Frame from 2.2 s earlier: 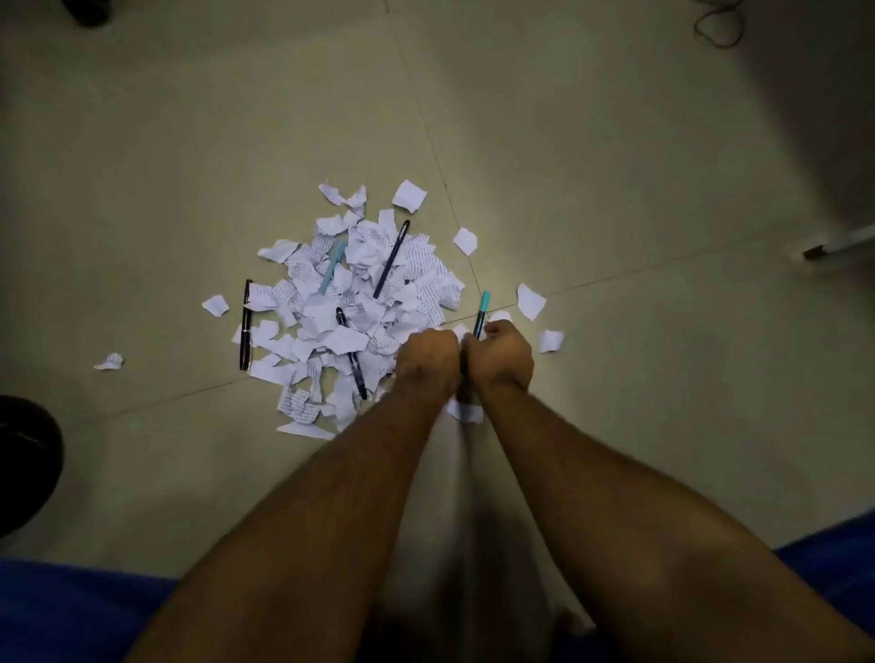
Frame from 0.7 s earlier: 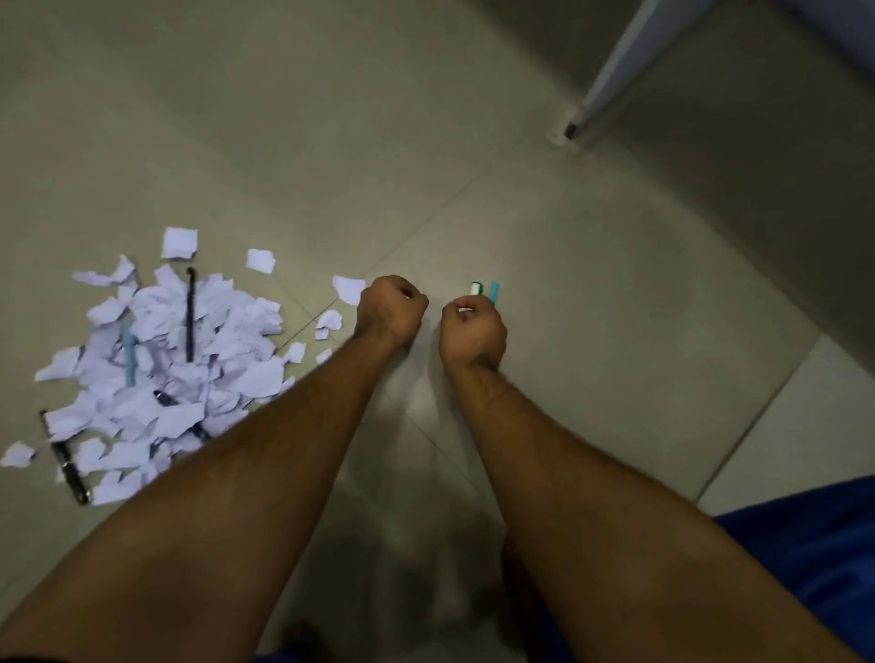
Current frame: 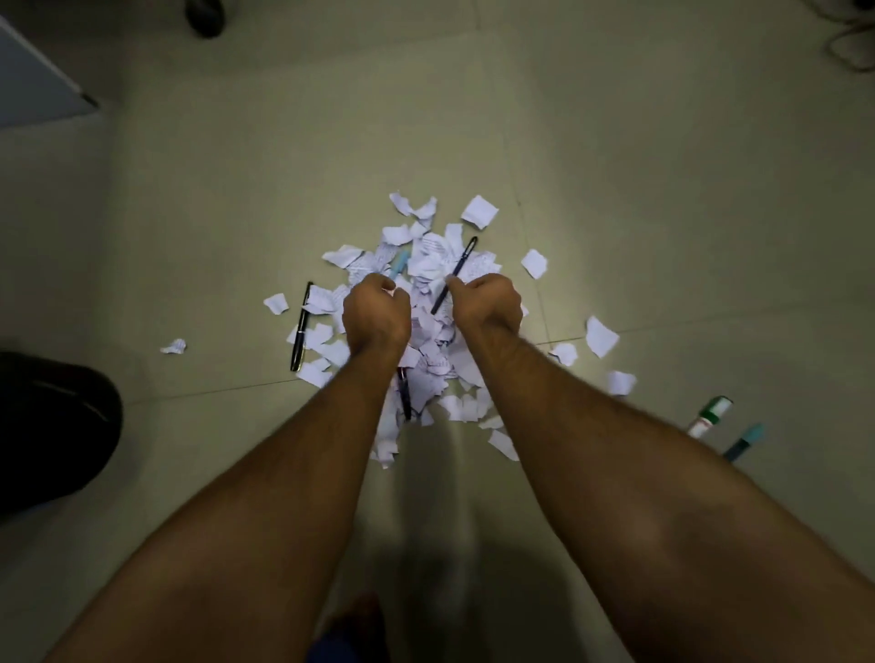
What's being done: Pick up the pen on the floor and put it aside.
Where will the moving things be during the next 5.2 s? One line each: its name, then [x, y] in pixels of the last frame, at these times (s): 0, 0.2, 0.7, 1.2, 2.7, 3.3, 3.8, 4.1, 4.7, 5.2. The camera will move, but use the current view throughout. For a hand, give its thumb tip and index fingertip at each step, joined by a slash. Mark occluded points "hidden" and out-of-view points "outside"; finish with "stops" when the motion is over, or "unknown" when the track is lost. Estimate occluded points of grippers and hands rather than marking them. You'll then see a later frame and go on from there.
light blue pen: [398, 265] [398, 269] [446, 249] [683, 393] [713, 450] stops
slim dark pen: [454, 275] [456, 276] [489, 269] [708, 419] [737, 463] stops
black pen with silver band: [301, 327] [301, 327] [301, 327] [301, 327] [301, 327] [306, 314] [299, 336] [308, 323] [408, 284] [441, 301]
black pen with silver clip: [405, 390] [405, 390] [405, 390] [405, 390] [405, 390] [361, 363] [360, 358] [386, 356] [427, 351] [465, 352]
left hand: [394, 289]/[390, 285] [382, 289]/[381, 287] [435, 265]/[429, 261] [677, 413]/[671, 413] [338, 355]/[336, 352] [318, 351]/[290, 337] [309, 346]/[296, 360] [313, 337]/[319, 350] [405, 325]/[409, 323] [426, 323]/[425, 322]
right hand: [450, 271]/[465, 290] [445, 266]/[470, 279] [474, 276]/[474, 290] [702, 419]/[700, 425] [388, 367]/[404, 367] [357, 365]/[356, 381] [352, 366]/[356, 374] [383, 365]/[380, 373] [418, 368]/[425, 364] [445, 357]/[460, 362]

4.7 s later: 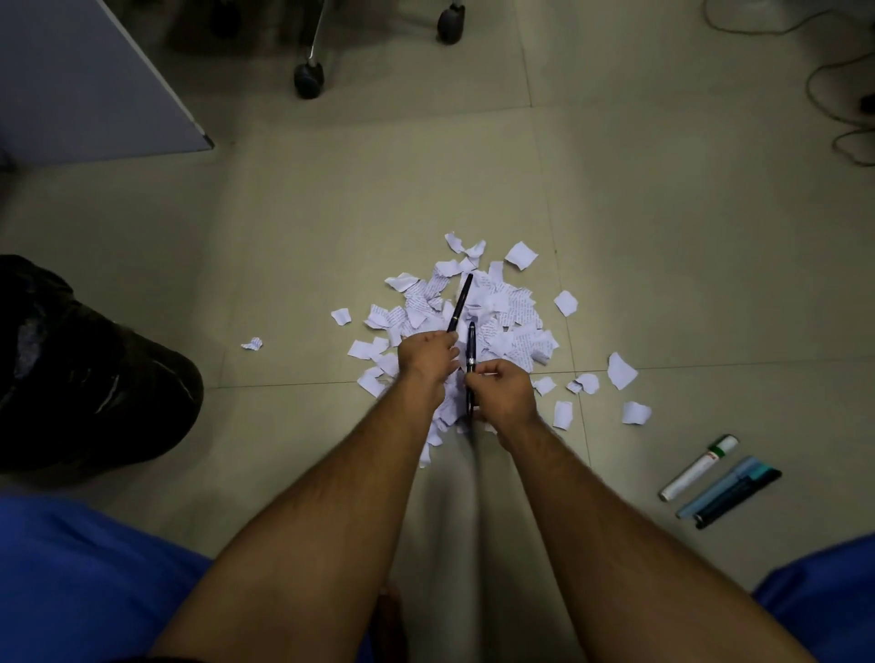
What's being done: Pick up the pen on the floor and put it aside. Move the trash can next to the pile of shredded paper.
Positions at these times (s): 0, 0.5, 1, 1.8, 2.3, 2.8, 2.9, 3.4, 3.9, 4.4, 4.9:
black pen with silver band: [458, 309] [484, 326] [571, 343] [712, 474] [719, 466] stops
black pen with silver clip: [470, 366] [503, 371] [570, 373] [755, 490] stops
left hand: [455, 342]/[459, 340] [472, 342]/[471, 341] [556, 354]/[553, 352] [713, 480]/[703, 475] [663, 436]/[669, 433] [471, 370]/[467, 365] [426, 377]/[417, 366] [322, 367]/[296, 354] [337, 345]/[311, 324] [383, 349]/[379, 328] [132, 321]/[105, 330]
right hand: [463, 378]/[468, 377] [487, 371]/[498, 378] [561, 385]/[564, 382] [739, 498]/[743, 499] [714, 469]/[715, 461] [510, 365]/[515, 352] [476, 367]/[483, 350] [398, 381]/[413, 344] [395, 382]/[413, 338] [403, 373]/[418, 335] [234, 326]/[236, 318]

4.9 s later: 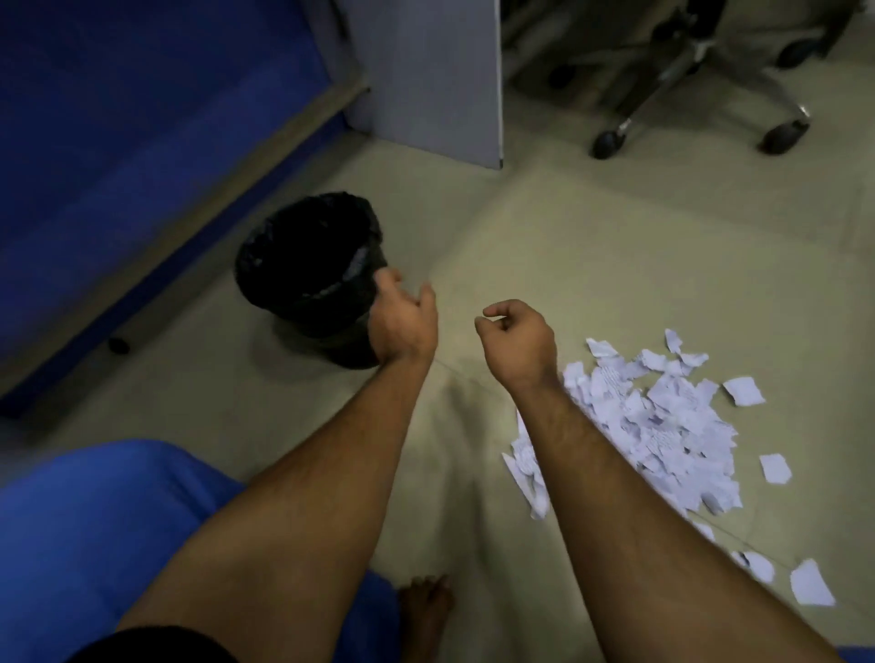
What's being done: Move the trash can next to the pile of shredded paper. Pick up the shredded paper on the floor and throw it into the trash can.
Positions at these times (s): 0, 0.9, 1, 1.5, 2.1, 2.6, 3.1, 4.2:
black lined trash can: [317, 276] [445, 286] stops
handful of shredded paper: hidden hidden hidden hidden [622, 451] [620, 452] [639, 433] [471, 255]
left hand: [425, 282]/[404, 279] [470, 326]/[463, 317] [472, 326]/[463, 316] [559, 363]/[562, 362] [607, 489]/[606, 424] [592, 448]/[605, 432] [613, 396]/[617, 403] [463, 219]/[448, 231]
right hand: [483, 320]/[484, 315] [500, 312]/[498, 298] [507, 320]/[499, 301] [600, 348]/[597, 339] [604, 482]/[649, 443] [640, 473]/[637, 462] [677, 445]/[673, 446] [469, 235]/[474, 251]

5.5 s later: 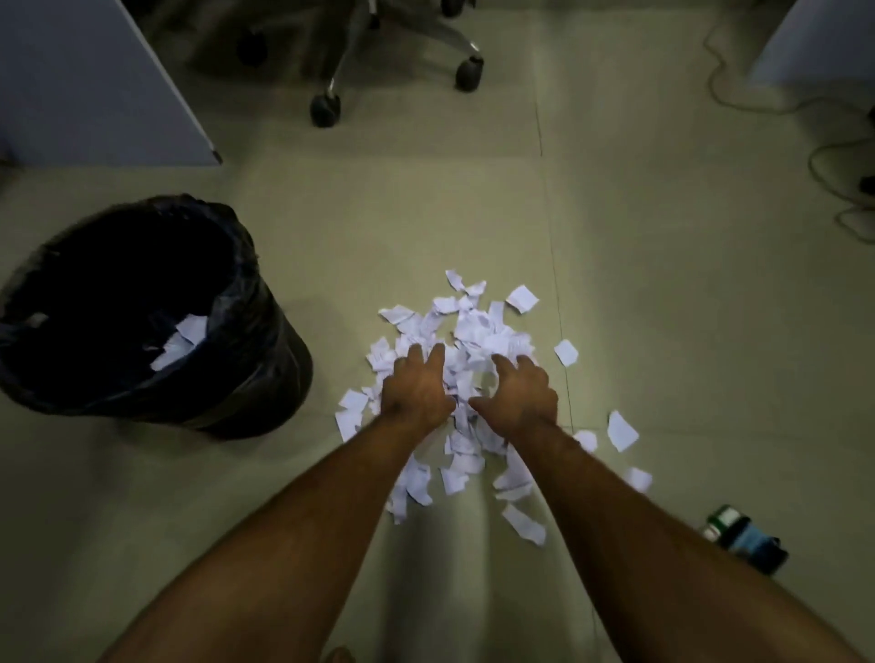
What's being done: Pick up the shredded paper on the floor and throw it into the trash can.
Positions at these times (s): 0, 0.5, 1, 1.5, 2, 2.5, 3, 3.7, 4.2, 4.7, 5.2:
handful of shredded paper: [468, 376] [465, 410] [461, 382] [286, 208] [175, 346] [175, 346] [175, 346] [175, 346] [175, 346] hidden hidden
handful of shredded paper: hidden hidden hidden hidden hidden [418, 462] [418, 462] [433, 464] [407, 409] [119, 196] [180, 342]
left hand: [456, 397]/[437, 344] [454, 410]/[449, 402] [426, 363]/[429, 378] [247, 192]/[258, 204] [122, 278]/[108, 244] [244, 214]/[250, 205] [396, 434]/[389, 405] [419, 474]/[411, 459] [382, 395]/[394, 400] [78, 202]/[115, 227] [146, 263]/[159, 250]
right hand: [467, 398]/[496, 359] [468, 420]/[468, 393] [485, 374]/[483, 376] [302, 202]/[302, 218] [153, 275]/[146, 266] [291, 218]/[287, 220] [462, 453]/[485, 429] [451, 455]/[453, 447] [420, 375]/[418, 386] [99, 173]/[107, 202] [164, 231]/[153, 214]

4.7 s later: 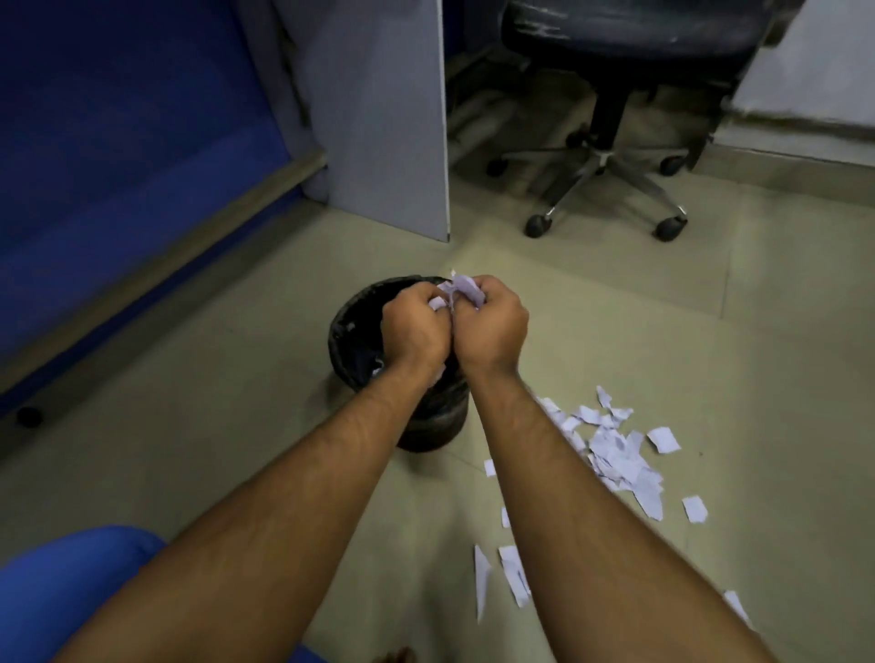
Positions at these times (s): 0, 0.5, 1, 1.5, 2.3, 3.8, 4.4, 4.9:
handful of shredded paper: [455, 294] [422, 375] [422, 375] [422, 375] [422, 375] [422, 375] [422, 375] hidden
handful of shredded paper: hidden hidden [531, 539] [567, 537] [579, 537] [563, 540] [553, 499] [436, 319]
left hand: [442, 295]/[448, 310] [443, 329]/[450, 322] [508, 549]/[498, 521] [553, 530]/[552, 511] [620, 633]/[641, 606] [546, 547]/[551, 533] [543, 484]/[550, 482] [424, 315]/[434, 310]
right hand: [461, 286]/[458, 301] [462, 316]/[457, 303] [543, 549]/[573, 534] [589, 561]/[608, 542] [699, 622]/[735, 624] [566, 575]/[572, 555] [572, 491]/[568, 488] [452, 313]/[445, 309]

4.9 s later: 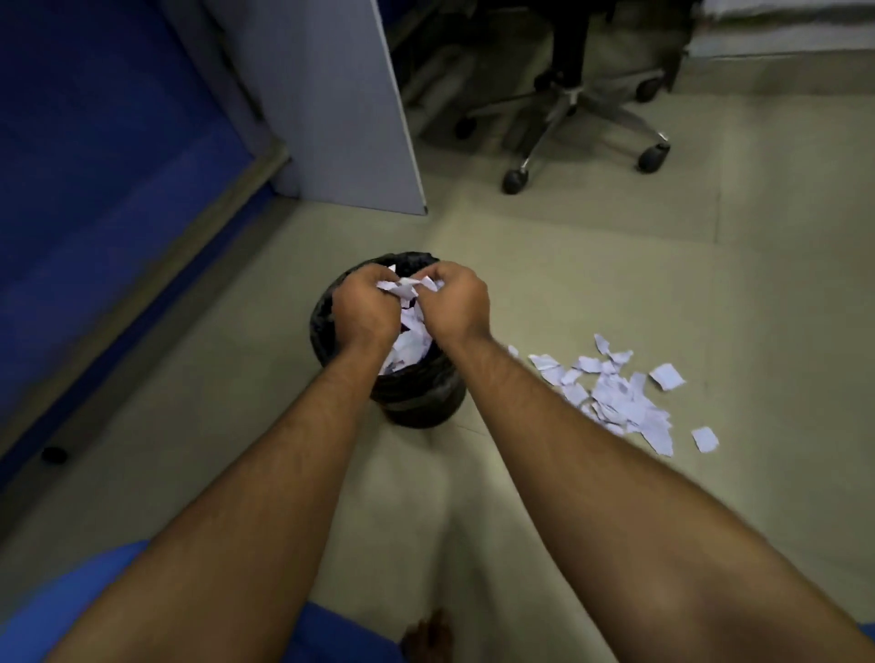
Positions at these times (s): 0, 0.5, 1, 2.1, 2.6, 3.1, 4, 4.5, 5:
handful of shredded paper: [409, 294] [406, 324] [404, 349] [404, 349] [404, 349] [404, 349] [404, 349] hidden hidden
handful of shredded paper: [622, 402] [622, 402] [622, 402] [618, 449] [611, 458] [652, 470] [647, 438] [400, 285] hidden
left hand: [394, 292]/[403, 285] [445, 313]/[457, 306] [565, 437]/[568, 411] [564, 454]/[566, 442] [565, 470]/[560, 462] [607, 489]/[611, 440] [561, 414]/[566, 418] [385, 294]/[391, 298] [420, 297]/[424, 283]
right hand: [421, 285]/[414, 282] [468, 286]/[457, 276] [588, 439]/[596, 424] [596, 469]/[607, 436] [600, 471]/[590, 466] [639, 471]/[636, 470] [608, 429]/[607, 412] [423, 310]/[419, 296] [443, 298]/[437, 286]

